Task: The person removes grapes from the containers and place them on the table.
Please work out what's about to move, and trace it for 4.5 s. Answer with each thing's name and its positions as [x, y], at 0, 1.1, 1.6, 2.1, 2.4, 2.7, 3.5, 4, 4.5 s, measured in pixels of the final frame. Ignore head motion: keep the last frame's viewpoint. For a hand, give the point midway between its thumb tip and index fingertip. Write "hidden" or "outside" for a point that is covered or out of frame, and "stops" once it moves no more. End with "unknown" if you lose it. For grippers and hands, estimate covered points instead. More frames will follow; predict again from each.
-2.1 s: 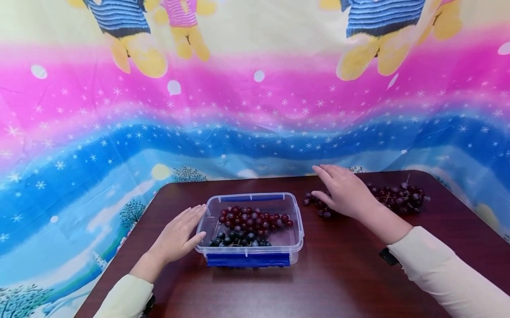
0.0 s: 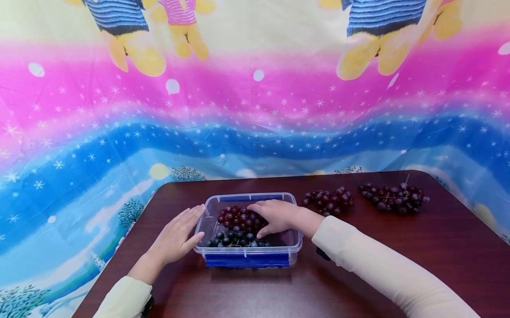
long bunch of red grapes: [251, 220] [251, 220] [250, 219] [250, 219] [251, 219] [251, 217] [251, 209] [253, 202] [256, 195]
right hand: [254, 222] [253, 220] [254, 221] [255, 223] [256, 220] [257, 218] [256, 208] [259, 196] [257, 187]

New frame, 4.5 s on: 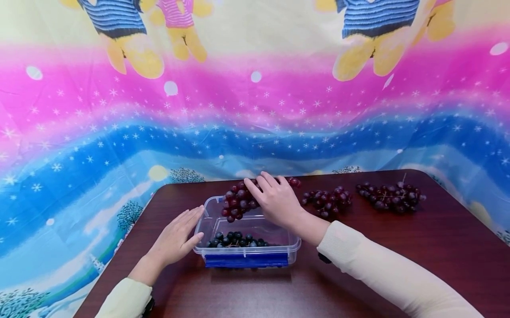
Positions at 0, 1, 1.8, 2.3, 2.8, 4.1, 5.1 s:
long bunch of red grapes: [255, 195] [271, 188] [296, 186] [315, 186] [337, 190] [359, 212] [356, 235]
right hand: [255, 187] [272, 178] [302, 176] [323, 176] [346, 179] [370, 205] [359, 224]

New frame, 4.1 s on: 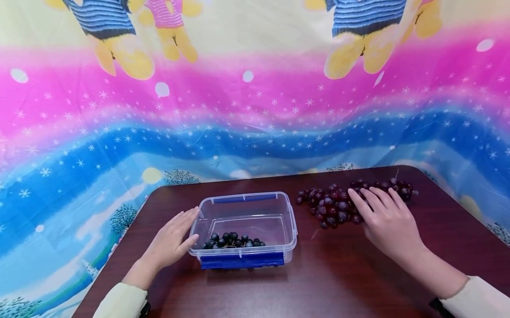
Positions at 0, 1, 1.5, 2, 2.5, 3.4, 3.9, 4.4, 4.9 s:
long bunch of red grapes: [352, 208] [351, 232] [350, 236] stops
right hand: [364, 201] [353, 221] [352, 227] [354, 231] [356, 231] [346, 238] [331, 232] [299, 228] [282, 229]

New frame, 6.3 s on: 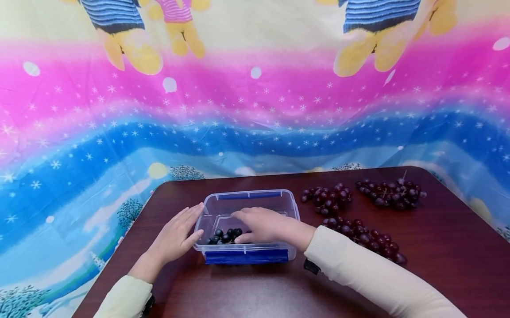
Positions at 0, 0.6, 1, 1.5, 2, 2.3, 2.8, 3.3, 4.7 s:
bunch of blue-black grapes: [237, 238] [237, 238] [237, 237] [237, 238] [238, 237] [238, 237] [239, 234] [242, 228] [254, 203]
right hand: [235, 229] [232, 238] [232, 241] [234, 243] [235, 241] [234, 240] [235, 234] [237, 226] [253, 192]

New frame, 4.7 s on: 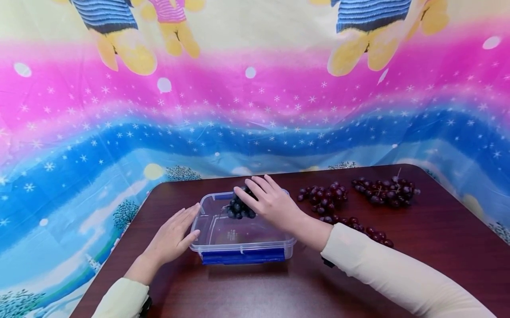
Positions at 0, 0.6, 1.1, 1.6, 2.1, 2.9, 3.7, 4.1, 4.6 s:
bunch of blue-black grapes: [250, 202] [262, 186] [289, 172] [334, 170] [368, 177] [397, 187] [412, 204] [416, 213] [419, 217]
right hand: [249, 191] [262, 174] [293, 161] [340, 158] [375, 162] [410, 174] [425, 196] [423, 204] [429, 212]

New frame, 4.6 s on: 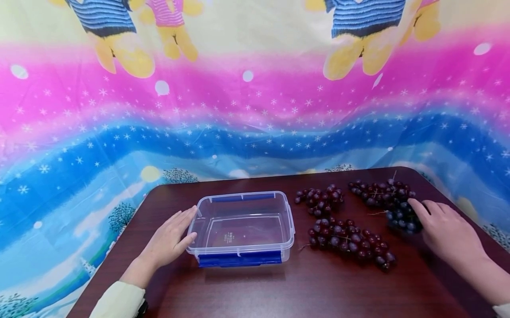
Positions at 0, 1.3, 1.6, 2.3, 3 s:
bunch of blue-black grapes: [414, 219] [419, 230] stops
right hand: [424, 214] [434, 231] [434, 233] [433, 232] [433, 228]

